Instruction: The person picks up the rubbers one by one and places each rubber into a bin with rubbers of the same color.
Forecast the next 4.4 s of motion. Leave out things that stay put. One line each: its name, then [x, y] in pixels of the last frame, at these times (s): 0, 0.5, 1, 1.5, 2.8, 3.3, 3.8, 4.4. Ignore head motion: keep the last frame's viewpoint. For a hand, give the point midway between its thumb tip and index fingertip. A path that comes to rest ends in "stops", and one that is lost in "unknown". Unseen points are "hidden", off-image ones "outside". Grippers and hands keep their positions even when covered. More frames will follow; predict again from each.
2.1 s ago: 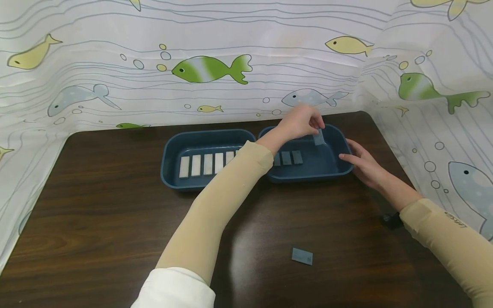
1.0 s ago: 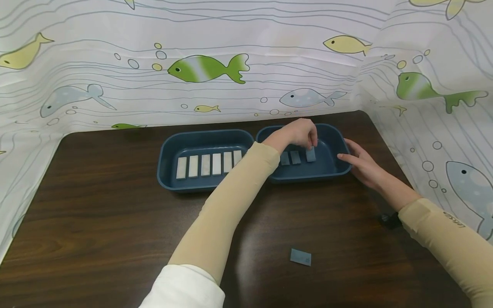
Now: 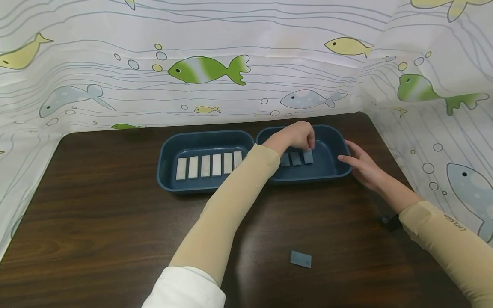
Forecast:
left hand: [308, 149] [306, 150] [307, 150] [307, 150] [311, 139] [308, 151] [301, 169] [298, 200]

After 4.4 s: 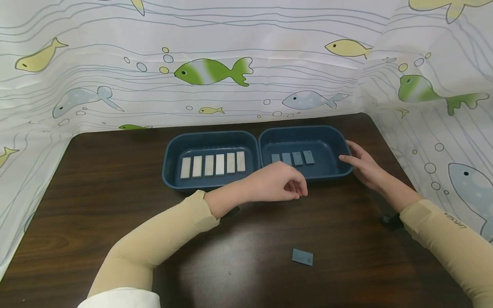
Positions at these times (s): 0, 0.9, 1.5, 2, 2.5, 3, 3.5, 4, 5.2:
blue rectangular rubber: [302, 257] [302, 257] [302, 257] [302, 257] [302, 257] [303, 257] [303, 256] [303, 255] [305, 233]
left hand: [299, 197] [291, 228] [292, 241] [296, 253] [295, 259] [295, 259] [294, 257] [294, 255] [300, 231]

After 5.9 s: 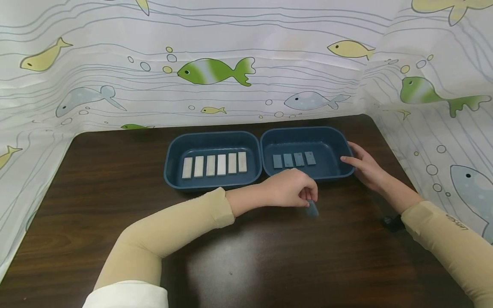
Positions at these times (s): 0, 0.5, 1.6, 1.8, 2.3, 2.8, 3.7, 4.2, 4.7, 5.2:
blue rectangular rubber: [312, 208] [321, 189] [327, 154] [327, 151] [328, 149] [325, 149] [321, 154] stops
left hand: [310, 205] [322, 185] [326, 148] [326, 145] [328, 143] [326, 142] [322, 147] stops

